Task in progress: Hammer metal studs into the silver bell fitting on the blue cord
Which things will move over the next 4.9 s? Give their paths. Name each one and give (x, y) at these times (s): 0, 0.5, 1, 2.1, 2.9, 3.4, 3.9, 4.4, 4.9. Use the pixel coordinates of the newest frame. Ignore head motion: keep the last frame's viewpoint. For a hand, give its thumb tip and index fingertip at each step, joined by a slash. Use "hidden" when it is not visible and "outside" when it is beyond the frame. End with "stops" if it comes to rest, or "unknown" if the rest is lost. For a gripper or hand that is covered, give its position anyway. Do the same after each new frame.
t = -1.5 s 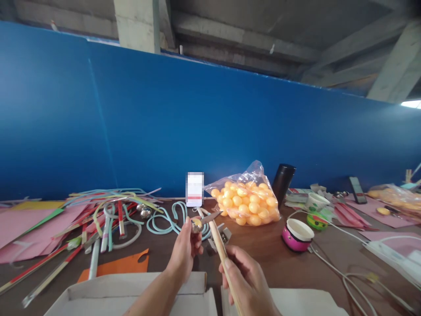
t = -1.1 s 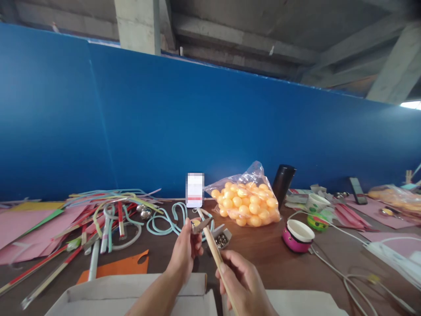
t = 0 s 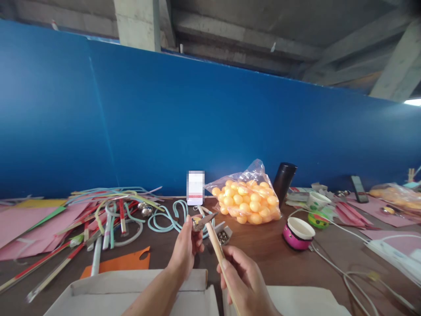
left hand: (192, 218)/(202, 218) (192, 218)/(201, 218) (192, 218)/(200, 218) (191, 217)/(196, 227) (193, 219)/(196, 228) (193, 218)/(196, 228) (192, 219)/(198, 228) stops

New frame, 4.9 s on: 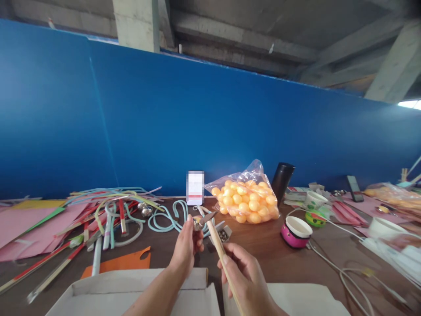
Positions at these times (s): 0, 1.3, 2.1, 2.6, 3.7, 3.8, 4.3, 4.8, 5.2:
wooden-handled hammer: (222, 254) (221, 254) (220, 255) (223, 253) (296, 253) (314, 268) (296, 266) (292, 264) (292, 264)
silver bell fitting: (197, 223) (199, 221) (199, 220) (200, 223) (203, 226) (204, 227) (206, 227) (208, 230) (208, 231)
white cloth sheet: (293, 301) (293, 301) (293, 301) (293, 301) (293, 301) (293, 301) (293, 301) outside outside
left hand: (194, 219)/(200, 226) (197, 218)/(201, 213) (196, 218)/(200, 213) (196, 218)/(200, 213) (200, 223)/(205, 219) (201, 223)/(206, 219) (204, 227)/(209, 221) stops
right hand: (225, 254)/(219, 247) (224, 256)/(218, 249) (224, 255)/(218, 250) (225, 255)/(219, 248) (278, 215)/(272, 213) (281, 234)/(276, 230) (283, 259)/(275, 249) outside/(268, 289) outside/(277, 304)

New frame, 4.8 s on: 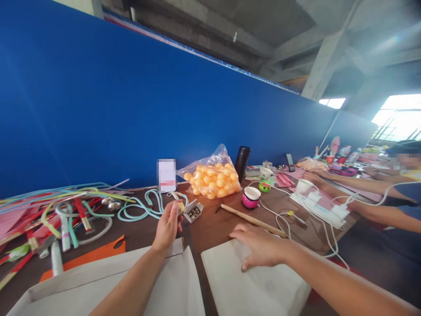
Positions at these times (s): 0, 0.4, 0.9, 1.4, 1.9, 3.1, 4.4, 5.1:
white cloth sheet: (253, 279) (252, 277) (243, 273) (236, 273) (226, 268) (209, 219) stops
right hand: (245, 270)/(230, 238) (242, 268)/(236, 246) (225, 246)/(222, 238) (220, 247)/(218, 241) (209, 236)/(207, 230) (193, 212)/(193, 214) (196, 214)/(195, 216) (198, 210)/(196, 215)

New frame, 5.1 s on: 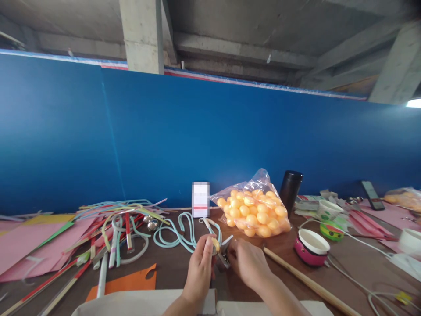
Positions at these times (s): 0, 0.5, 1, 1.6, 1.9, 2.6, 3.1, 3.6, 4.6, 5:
left hand: (210, 240)/(215, 239) (209, 240)/(215, 239) (213, 243)/(219, 241) (214, 242)/(221, 244) (208, 238)/(219, 241) (202, 232)/(216, 239) (204, 232)/(217, 239) (208, 235)/(222, 247) (213, 236)/(222, 259) (212, 235)/(222, 260)
right hand: (234, 251)/(232, 257) (235, 244)/(232, 247) (224, 247)/(226, 253) (222, 251)/(221, 254) (222, 248)/(223, 254) (224, 250)/(223, 255) (225, 247)/(226, 253) (223, 253)/(224, 253) (226, 252)/(227, 255) (226, 251)/(227, 255)

